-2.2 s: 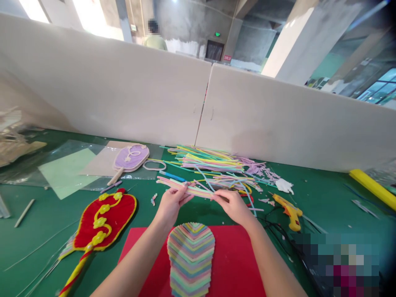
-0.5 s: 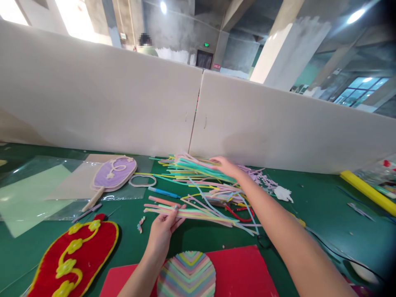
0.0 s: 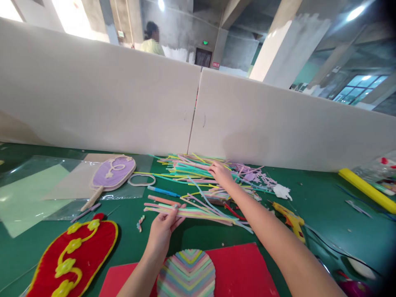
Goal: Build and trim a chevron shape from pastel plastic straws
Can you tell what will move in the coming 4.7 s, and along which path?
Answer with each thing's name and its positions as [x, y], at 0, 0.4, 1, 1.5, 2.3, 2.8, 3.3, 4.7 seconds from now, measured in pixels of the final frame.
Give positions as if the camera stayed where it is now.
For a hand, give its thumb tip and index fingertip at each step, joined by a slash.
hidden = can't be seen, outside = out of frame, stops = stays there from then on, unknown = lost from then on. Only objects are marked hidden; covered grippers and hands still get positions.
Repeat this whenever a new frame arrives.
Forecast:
small bunch of pink, lilac and yellow pipe cleaners: [193, 214] [193, 214] [193, 215] [192, 214] [192, 214] [194, 216] [196, 216] [207, 282]
large bundle of teal, yellow and pink pipe cleaners: [195, 168] [196, 171] [196, 169] [196, 171] [206, 147] [206, 166] stops
left hand: [177, 209]/[180, 208] [178, 208]/[179, 211] [177, 209]/[181, 210] [178, 207]/[181, 208] [177, 208]/[180, 207] [181, 209]/[183, 210] [183, 208]/[188, 208] [178, 295]/[174, 276]
right hand: [209, 171]/[208, 171] [210, 179]/[211, 163] [212, 171]/[211, 171] [213, 170]/[212, 171] [223, 156]/[221, 152] [203, 185]/[200, 186] [207, 216]/[206, 224] [206, 282]/[205, 277]

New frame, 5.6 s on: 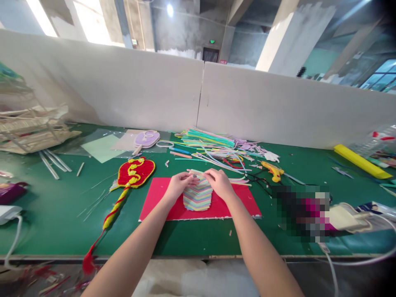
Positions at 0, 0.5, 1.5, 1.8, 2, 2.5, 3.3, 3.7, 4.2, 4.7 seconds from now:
small bunch of pink, lilac and yellow pipe cleaners: [207, 175] [206, 175] [207, 176] [207, 177] [208, 178] [215, 176] [214, 178] [212, 175] [207, 151] [203, 204]
single pale green pipe cleaner: hidden hidden hidden hidden hidden hidden hidden hidden [257, 107] [215, 215]
left hand: [196, 175]/[194, 177] [194, 174]/[194, 177] [193, 173]/[190, 180] [196, 175]/[193, 181] [194, 177]/[192, 185] [195, 179]/[197, 177] [196, 178]/[193, 184] [198, 177]/[198, 174] [167, 122]/[170, 123] [196, 162]/[199, 161]
right hand: [204, 174]/[203, 177] [201, 175]/[201, 178] [202, 177]/[202, 178] [201, 178]/[201, 179] [201, 179]/[201, 180] [204, 177]/[206, 181] [204, 179]/[206, 183] [202, 175]/[203, 179] [248, 114]/[234, 118] [209, 153]/[202, 165]

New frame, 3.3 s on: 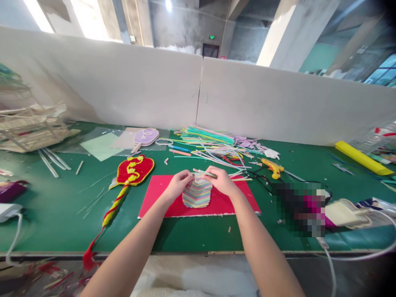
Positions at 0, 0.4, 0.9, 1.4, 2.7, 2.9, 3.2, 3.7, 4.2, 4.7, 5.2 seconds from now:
small bunch of pink, lilac and yellow pipe cleaners: [213, 175] [211, 172] [205, 148] [201, 201] [204, 201] [203, 203] [203, 207] [200, 210] [199, 212] [194, 213] [193, 213]
single pale green pipe cleaner: hidden hidden [256, 101] [213, 211] [253, 171] [248, 178] [240, 190] stops
left hand: [194, 175]/[191, 181] [197, 174]/[197, 171] [164, 118]/[166, 119] [195, 159]/[197, 158] [189, 165]/[189, 165] [189, 167]/[190, 166] [193, 169]/[193, 169] [195, 170]/[194, 167] [199, 169]/[197, 167] [199, 169]/[199, 167] [197, 167]/[198, 164]
right hand: [202, 176]/[204, 180] [200, 172]/[202, 176] [247, 109]/[233, 113] [207, 150]/[201, 162] [229, 135]/[230, 147] [218, 148]/[224, 153] [195, 166]/[196, 178] [199, 171]/[199, 176] [199, 172]/[201, 180] [199, 174]/[201, 178] [199, 177]/[201, 182]

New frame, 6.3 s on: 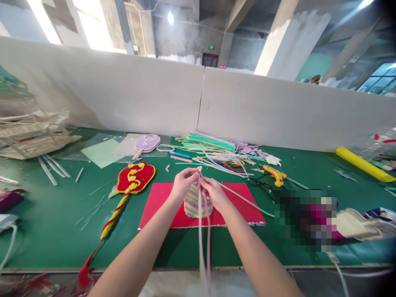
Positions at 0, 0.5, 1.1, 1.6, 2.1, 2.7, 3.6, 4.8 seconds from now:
small bunch of pink, lilac and yellow pipe cleaners: [204, 219] [229, 222] [235, 223] [216, 187] [234, 179] [215, 185] [230, 183] [233, 181]
left hand: [200, 173]/[200, 172] [198, 174]/[196, 172] [197, 176]/[195, 181] [199, 183]/[195, 187] [197, 184]/[193, 185] [199, 188]/[200, 184] [197, 181]/[197, 187] [195, 187]/[193, 189]
right hand: [199, 178]/[198, 187] [206, 187]/[204, 192] [204, 190]/[205, 198] [209, 186]/[207, 187] [208, 181]/[206, 184] [212, 186]/[215, 193] [211, 179]/[210, 182] [213, 182]/[209, 183]

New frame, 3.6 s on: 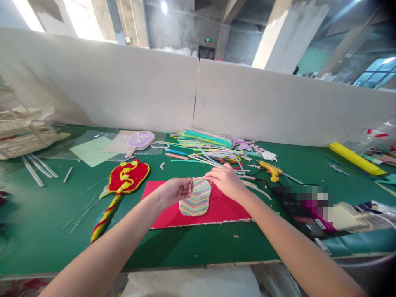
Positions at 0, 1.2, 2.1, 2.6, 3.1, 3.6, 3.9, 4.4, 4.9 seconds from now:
small bunch of pink, lilac and yellow pipe cleaners: [226, 181] [229, 178] [210, 183] [215, 184] [221, 187] [210, 185] [224, 189] [221, 185] [222, 179]
left hand: [192, 179]/[192, 185] [190, 185]/[188, 187] [198, 181]/[193, 193] [200, 183]/[200, 182] [197, 187]/[197, 192] [197, 188]/[196, 182] [195, 191]/[193, 192] [192, 184]/[193, 191] [192, 184]/[195, 191]
right hand: [206, 177]/[205, 180] [209, 179]/[204, 181] [205, 182]/[206, 185] [207, 183]/[208, 186] [204, 186]/[205, 190] [207, 185]/[208, 190] [210, 188]/[214, 194] [208, 183]/[209, 188] [210, 179]/[207, 183]

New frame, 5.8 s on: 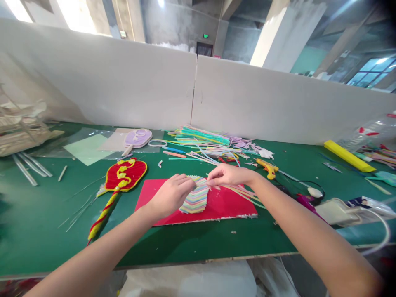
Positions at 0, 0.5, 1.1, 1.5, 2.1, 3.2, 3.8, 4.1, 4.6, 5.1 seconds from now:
small bunch of pink, lilac and yellow pipe cleaners: [223, 186] [206, 176] [198, 167] [197, 165] [197, 169] [204, 173] [211, 180] [217, 177] [212, 183] [207, 184]
left hand: [192, 188]/[191, 195] [181, 175]/[179, 177] [188, 182]/[185, 175] [185, 175]/[188, 172] [183, 173]/[186, 173] [190, 179]/[192, 172] [196, 185]/[200, 183] [195, 180]/[195, 187] [195, 186]/[195, 188] [197, 186]/[192, 195]
right hand: [209, 185]/[211, 190] [206, 175]/[204, 179] [199, 167]/[200, 169] [192, 168]/[192, 170] [190, 171]/[190, 172] [201, 175]/[203, 179] [208, 182]/[210, 187] [203, 179]/[204, 182] [200, 183]/[202, 190] [200, 187]/[198, 190]

